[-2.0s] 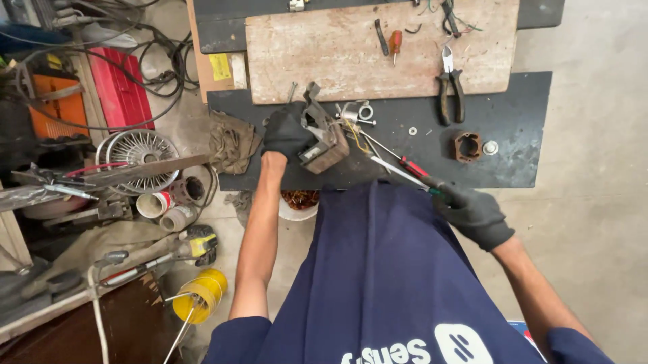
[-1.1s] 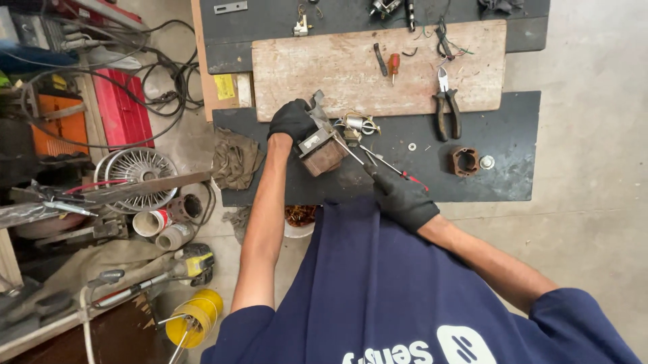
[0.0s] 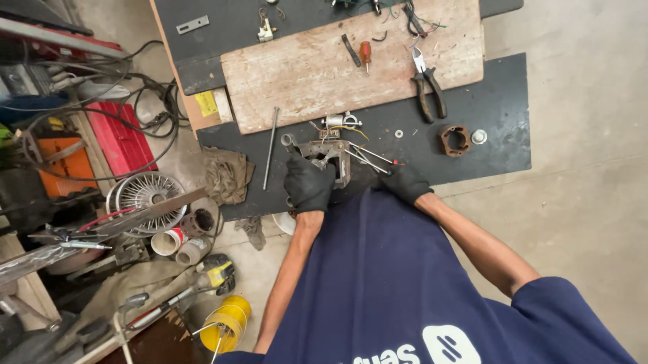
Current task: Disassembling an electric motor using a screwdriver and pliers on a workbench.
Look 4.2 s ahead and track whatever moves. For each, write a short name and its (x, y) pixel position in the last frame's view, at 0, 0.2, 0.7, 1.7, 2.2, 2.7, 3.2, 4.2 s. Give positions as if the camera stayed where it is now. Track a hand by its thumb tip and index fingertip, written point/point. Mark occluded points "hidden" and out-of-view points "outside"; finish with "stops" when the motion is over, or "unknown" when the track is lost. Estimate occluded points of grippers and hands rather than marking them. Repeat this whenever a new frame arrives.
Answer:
electric motor with metal housing: (326, 162) (327, 160) (321, 155) (305, 167) (286, 175) (283, 171) (291, 167) (331, 173)
green-handled screwdriver: (383, 171) (380, 170) (377, 171) (405, 136) (389, 145) stops
red-handled screwdriver: (390, 162) (390, 162) (390, 162) (390, 162) (390, 162) (369, 146) (384, 152) (384, 152)
left hand: (325, 168)/(300, 158) (324, 167)/(299, 156) (321, 159)/(286, 143) (286, 169)/(268, 162) (261, 179)/(245, 173) (284, 179)/(250, 178) (269, 168)/(262, 164) (322, 183)/(316, 166)
right hand: (379, 169)/(385, 171) (372, 174)/(384, 174) (370, 175)/(379, 175) (409, 152)/(415, 140) (392, 146)/(394, 141) (358, 162)/(359, 156) (303, 174)/(306, 163) (330, 195)/(343, 182)

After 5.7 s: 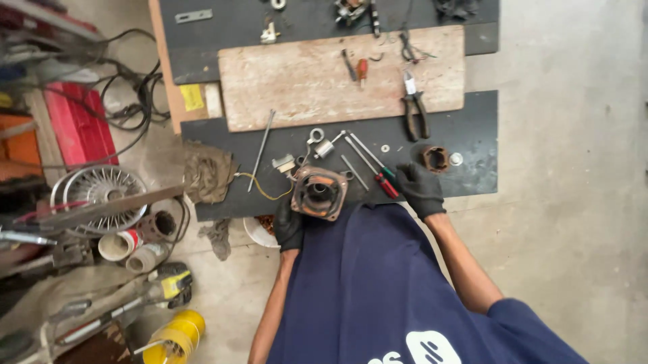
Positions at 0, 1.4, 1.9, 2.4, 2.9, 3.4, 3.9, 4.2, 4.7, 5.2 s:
green-handled screwdriver: (380, 165) (380, 165) (380, 165) (380, 165) (374, 155) (378, 157) (254, 187) (243, 232) (242, 237) (278, 253)
black-handled cutting pliers: (413, 101) (407, 137) (407, 148) (415, 145) (446, 157) (448, 168) (417, 161) (393, 164) (385, 171) (351, 244)
small orange screwdriver: (362, 71) (362, 71) (370, 70) (385, 79) stops
left hand: (299, 207)/(296, 197) (325, 133)/(320, 129) (386, 69)/(378, 78) (413, 163)/(408, 165) (415, 171)/(409, 157) (417, 176)/(415, 165) (239, 200)/(252, 188) (220, 237)/(227, 228) (238, 234)/(240, 233) (295, 251)/(285, 227)
right hand: (398, 173)/(399, 170) (407, 156)/(404, 149) (402, 162)/(403, 156) (417, 158)/(417, 160) (437, 178)/(439, 173) (438, 186)/(440, 180) (409, 185)/(415, 174) (384, 188)/(390, 175) (377, 195)/(385, 184) (340, 271)/(340, 251)

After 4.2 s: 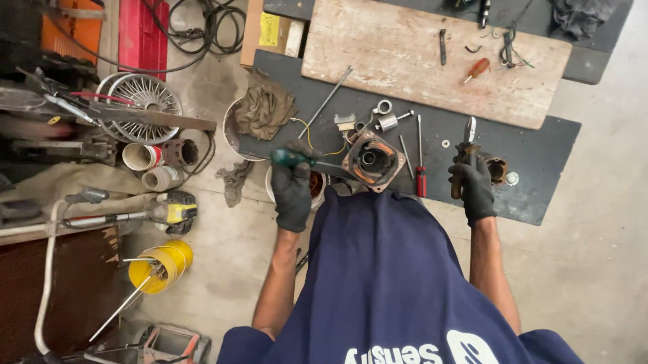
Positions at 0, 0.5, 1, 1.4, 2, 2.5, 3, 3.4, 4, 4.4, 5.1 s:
green-handled screwdriver: (306, 161) (255, 168) (202, 234) (213, 236) (262, 220) (254, 238) (268, 246) (262, 254) (261, 239) (240, 254) (248, 151)
black-handled cutting pliers: (467, 150) (458, 152) (423, 201) (396, 204) (373, 201) (363, 188) (357, 199) (391, 197) (392, 216) (459, 186) (429, 164)
left hand: (286, 156)/(295, 149) (310, 156)/(314, 156) (368, 189)/(370, 160) (365, 187)/(367, 163) (373, 183)/(377, 162) (342, 187)/(342, 165) (339, 184)/(346, 169) (340, 183)/(349, 165) (341, 188)/(341, 167) (335, 189)/(343, 170) (321, 174)/(315, 161)
right hand: (450, 169)/(461, 159) (444, 172)/(456, 164) (408, 222)/(422, 199) (398, 218)/(401, 189) (379, 216)/(384, 199) (401, 205)/(420, 177) (370, 216)/(374, 193) (371, 218)/(383, 203) (380, 229)/(378, 198) (434, 195)/(466, 172) (426, 186)/(444, 167)

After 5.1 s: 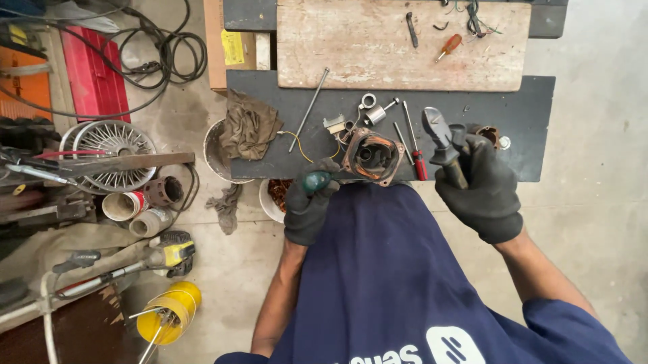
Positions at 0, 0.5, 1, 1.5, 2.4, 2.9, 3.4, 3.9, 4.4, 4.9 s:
electric motor with metal housing: (373, 157) (378, 153) (395, 143) (409, 161) stops
green-handled screwdriver: (322, 181) (328, 137) (349, 135) (371, 127) (392, 120) (381, 122) (378, 112) (378, 123) stops
black-handled cutting pliers: (446, 149) (448, 144) (465, 127) (467, 113) (448, 99) (435, 107) (432, 91) (450, 101) outside (461, 91)
left hand: (337, 182)/(328, 170) (348, 139)/(341, 129) (363, 133)/(362, 117) (384, 127)/(378, 112) (392, 137)/(394, 116) (384, 129)/(384, 123) (386, 127)/(382, 117) (385, 130)/(384, 118) (384, 131)/(384, 114) (386, 131)/(383, 120)
right hand: (448, 171)/(462, 148) (453, 170)/(463, 147) (462, 153)/(483, 133) (474, 129)/(489, 113) (463, 120)/(476, 90) (452, 124)/(452, 90) (461, 124)/(457, 93) (465, 117)/(472, 82) (530, 54)/outside (473, 113)/(479, 70)

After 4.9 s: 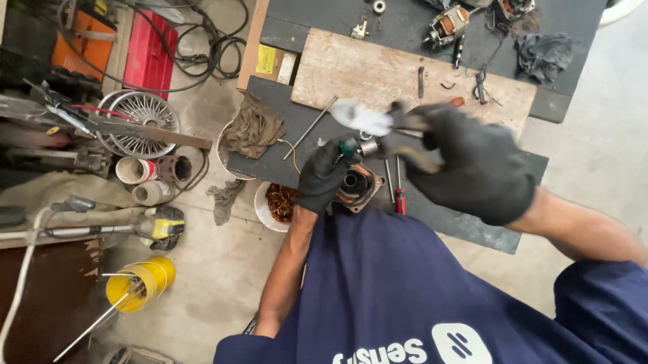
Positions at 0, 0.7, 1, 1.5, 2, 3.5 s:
green-handled screwdriver: (347, 148) (344, 162) (344, 158) (349, 150) (346, 157) (397, 186)
black-handled cutting pliers: (395, 130) (374, 161) (370, 156) (396, 162) (417, 136) (435, 192)
left hand: (353, 156)/(352, 146) (356, 158)/(352, 148) (352, 162)/(348, 152) (352, 161)/(349, 150) (356, 161)/(351, 148) (404, 190)/(407, 165)
right hand: (400, 151)/(414, 118) (383, 173)/(392, 149) (385, 176)/(389, 147) (383, 164)/(394, 150) (420, 151)/(429, 130) (443, 209)/(460, 183)

